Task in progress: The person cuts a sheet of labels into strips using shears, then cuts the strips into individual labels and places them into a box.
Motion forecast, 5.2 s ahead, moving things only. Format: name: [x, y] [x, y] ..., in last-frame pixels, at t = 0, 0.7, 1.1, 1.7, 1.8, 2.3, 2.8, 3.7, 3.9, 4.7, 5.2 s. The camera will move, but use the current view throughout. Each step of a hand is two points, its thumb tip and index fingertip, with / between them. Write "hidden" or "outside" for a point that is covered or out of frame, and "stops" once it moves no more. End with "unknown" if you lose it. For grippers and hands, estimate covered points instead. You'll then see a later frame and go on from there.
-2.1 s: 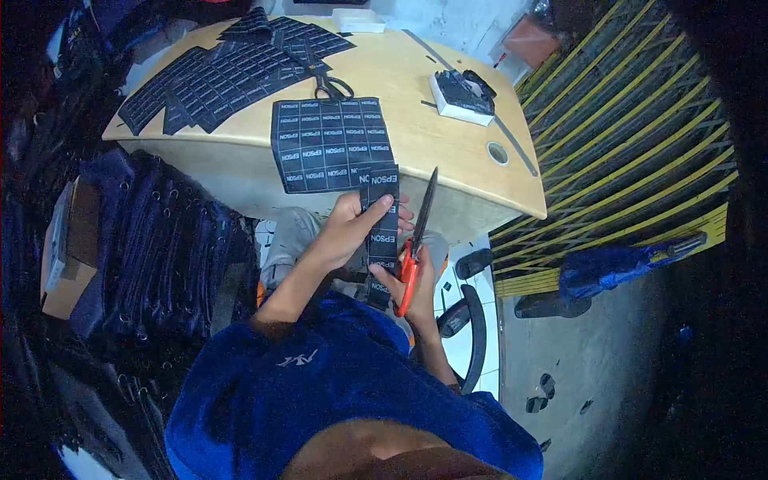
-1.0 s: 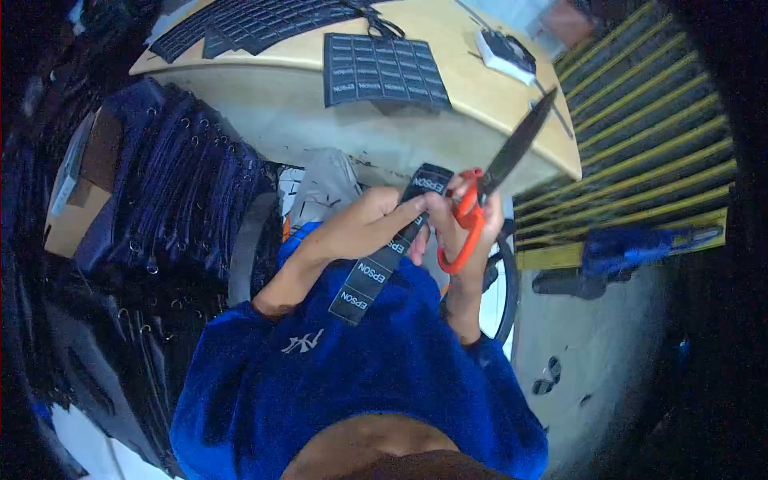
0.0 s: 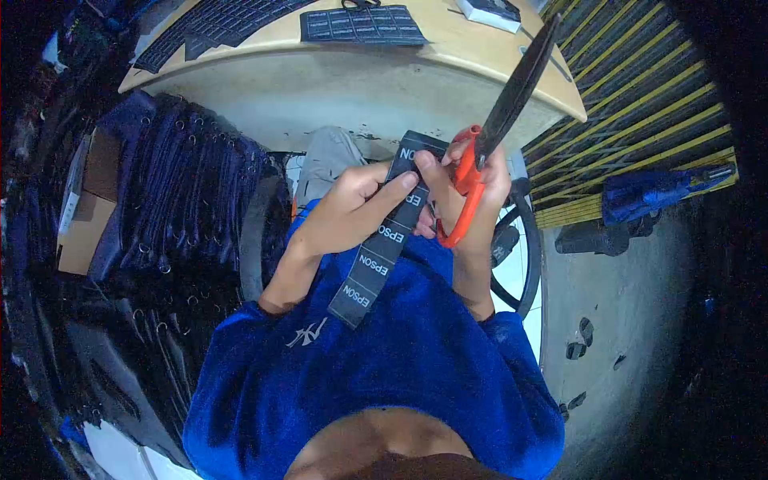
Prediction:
orange-handled shears: [484, 146] [486, 159] [484, 163] [481, 166] [479, 163] [473, 155] [475, 135] [472, 132] [465, 128] [436, 196] [432, 176]
black EPSON label strip: [389, 230] [387, 235] [399, 210] [396, 216] [396, 213] [399, 199] [403, 166] [410, 150] [405, 146] [369, 124] [374, 135]
left hand: [413, 179]/[423, 200] [409, 187]/[419, 207] [406, 192]/[412, 210] [404, 192]/[417, 211] [403, 191]/[417, 209] [404, 180]/[414, 202] [408, 160]/[414, 167] [412, 144]/[417, 153] [412, 134]/[416, 147] [376, 115]/[371, 135] [381, 129]/[373, 149]
right hand: [418, 158]/[455, 148] [419, 164]/[455, 149] [415, 166]/[453, 156] [408, 171]/[449, 161] [408, 171]/[449, 161] [404, 165]/[453, 158] [414, 134]/[447, 133] [421, 128]/[450, 129] [421, 129]/[448, 129] [429, 228]/[432, 208] [438, 190]/[428, 196]

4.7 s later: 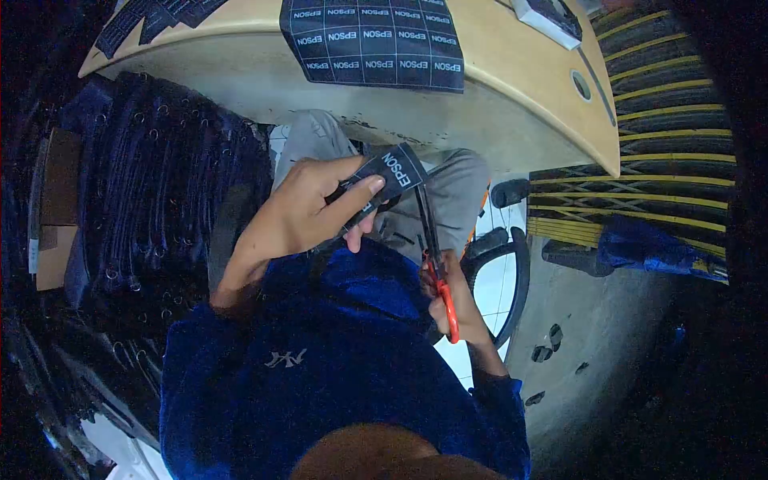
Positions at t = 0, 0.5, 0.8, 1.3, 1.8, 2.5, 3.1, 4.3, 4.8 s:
orange-handled shears: [434, 254] [437, 255] [435, 253] [435, 253] [433, 254] [456, 227] [471, 199] [428, 253] [449, 215]
black EPSON label strip: [366, 192] [372, 207] [373, 213] [373, 215] [371, 215] [380, 222] [392, 224] [369, 185] [389, 149]
left hand: [378, 183]/[368, 207] [383, 204]/[368, 224] [386, 208]/[370, 227] [384, 213]/[365, 231] [382, 213]/[366, 230] [396, 218]/[377, 237] [396, 228]/[382, 244] [371, 181]/[358, 204] [393, 144]/[381, 166]
right hand: [420, 298]/[426, 265] [440, 300]/[425, 263] [440, 298]/[426, 260] [421, 289]/[428, 263] [418, 282]/[426, 273] [419, 256]/[435, 237] [430, 214]/[448, 204] [423, 292]/[421, 267] [448, 265]/[438, 232]

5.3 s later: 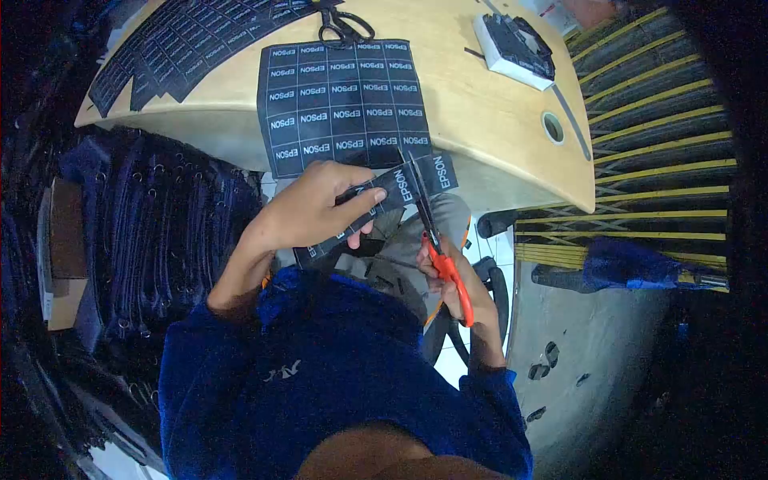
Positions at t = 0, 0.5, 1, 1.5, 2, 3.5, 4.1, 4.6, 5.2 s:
orange-handled shears: [434, 240] [441, 224] [448, 202] [463, 179] [465, 159] [465, 193] [468, 233] [469, 243] [415, 285]
black EPSON label strip: [376, 199] [387, 184] [401, 154] [422, 120] [418, 99] [395, 154] [393, 251] [384, 247] [385, 215]
left hand: [383, 196]/[374, 211] [397, 183]/[381, 200] [411, 153]/[392, 173] [433, 119]/[414, 138] [444, 95]/[426, 110] [427, 153]/[406, 168] [407, 259]/[397, 268] [380, 249]/[368, 262] [382, 217]/[369, 236]
right hand: [448, 288]/[421, 254] [461, 267]/[427, 243] [453, 225]/[440, 232] [467, 203]/[456, 210] [461, 174]/[458, 193] [449, 215]/[448, 228] [437, 245]/[442, 249] [449, 267]/[446, 261] [405, 329]/[402, 298]

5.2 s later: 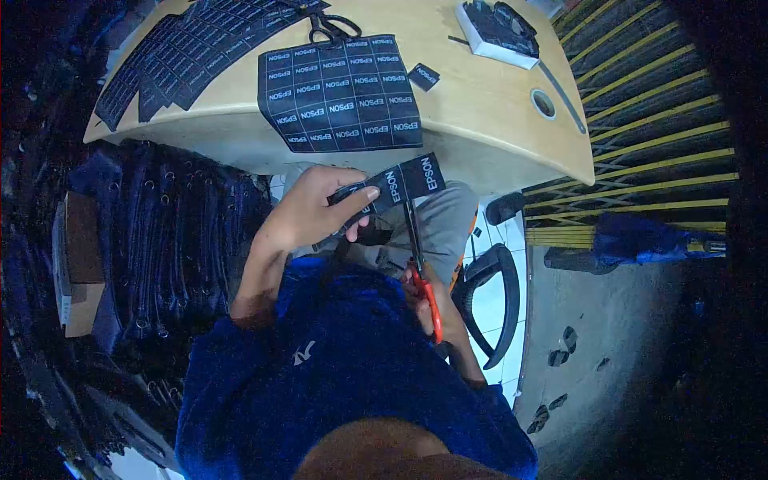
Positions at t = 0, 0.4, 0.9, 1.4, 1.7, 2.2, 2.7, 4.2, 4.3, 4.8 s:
orange-handled shears: [418, 262] [415, 257] [419, 233] [417, 227] [418, 225] [423, 210] [431, 180] [434, 156] [436, 164] [459, 198]
black EPSON label strip: [379, 192] [371, 176] [381, 186] [379, 181] [378, 178] [385, 153] [386, 111] [390, 108] [392, 116] [396, 160]
left hand: [376, 193]/[367, 213] [363, 177]/[358, 197] [380, 191]/[371, 208] [376, 184]/[365, 202] [376, 182]/[367, 200] [382, 156]/[374, 171] [396, 108]/[379, 126] [398, 105]/[384, 123] [401, 113]/[386, 129] [404, 158]/[393, 173]
right hand: [409, 303]/[407, 276] [405, 296]/[408, 271] [416, 273]/[411, 243] [418, 267]/[409, 244] [411, 255]/[411, 247] [414, 231]/[417, 238] [421, 198]/[424, 210] [420, 185]/[423, 181] [421, 189]/[425, 187] [435, 215]/[438, 221]

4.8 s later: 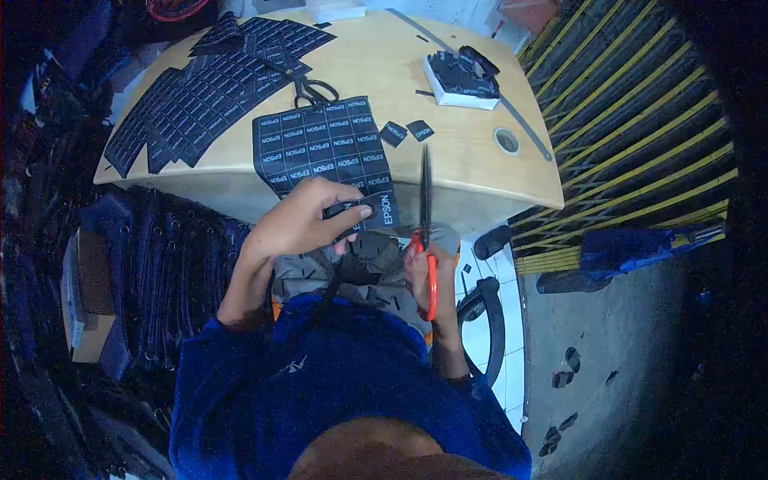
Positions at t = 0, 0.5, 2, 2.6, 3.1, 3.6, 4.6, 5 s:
orange-handled shears: [425, 239] [443, 235] [386, 255] [389, 244] [394, 211] [398, 170] [423, 202] [396, 268]
black EPSON label strip: [362, 214] [377, 252] [358, 210] [359, 191] [354, 153] [347, 117] [364, 196] [358, 172]
left hand: [368, 212]/[362, 224] [378, 253]/[376, 260] [353, 209]/[348, 221] [355, 189]/[348, 204] [360, 150]/[354, 163] [351, 116]/[347, 126] [350, 193]/[351, 200] [345, 171]/[348, 176]
right hand: [404, 255]/[408, 260] [411, 250]/[416, 259] [381, 281]/[376, 271] [378, 261]/[382, 270] [381, 223]/[392, 239] [381, 180]/[391, 189] [391, 216]/[400, 218] [384, 294]/[384, 283]

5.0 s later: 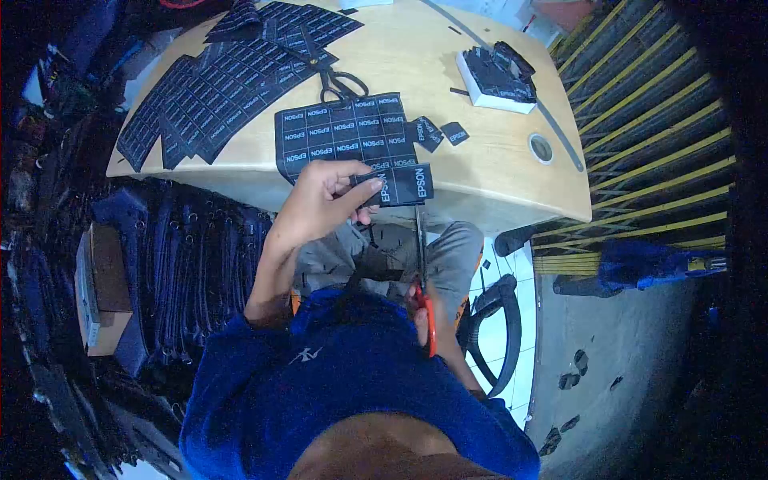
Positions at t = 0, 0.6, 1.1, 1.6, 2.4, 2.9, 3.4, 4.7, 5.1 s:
orange-handled shears: [424, 280] [413, 260] [412, 253] [412, 241] [423, 203] [439, 189] [458, 204] [524, 268] [523, 277]
black EPSON label strip: [394, 186] [403, 202] [402, 197] [401, 185] [399, 141] [401, 146] [419, 200] [441, 94] hidden
small pile of black EPSON labels: [426, 133] [426, 133] [426, 133] [426, 133] [426, 133] [426, 133] [426, 133] [437, 92] hidden
left hand: [380, 186]/[382, 190] [390, 202]/[390, 205] [389, 195]/[389, 202] [390, 185]/[392, 190] [404, 136]/[404, 144] [404, 141]/[401, 150] [418, 200]/[417, 205] [441, 99]/[443, 89] [502, 86]/[506, 57]
right hand: [411, 307]/[411, 293] [397, 291]/[399, 273] [400, 281]/[397, 269] [399, 261]/[399, 262] [410, 212]/[414, 226] [419, 201]/[425, 206] [429, 212]/[436, 217] [504, 271]/[504, 278] [505, 280]/[504, 287]

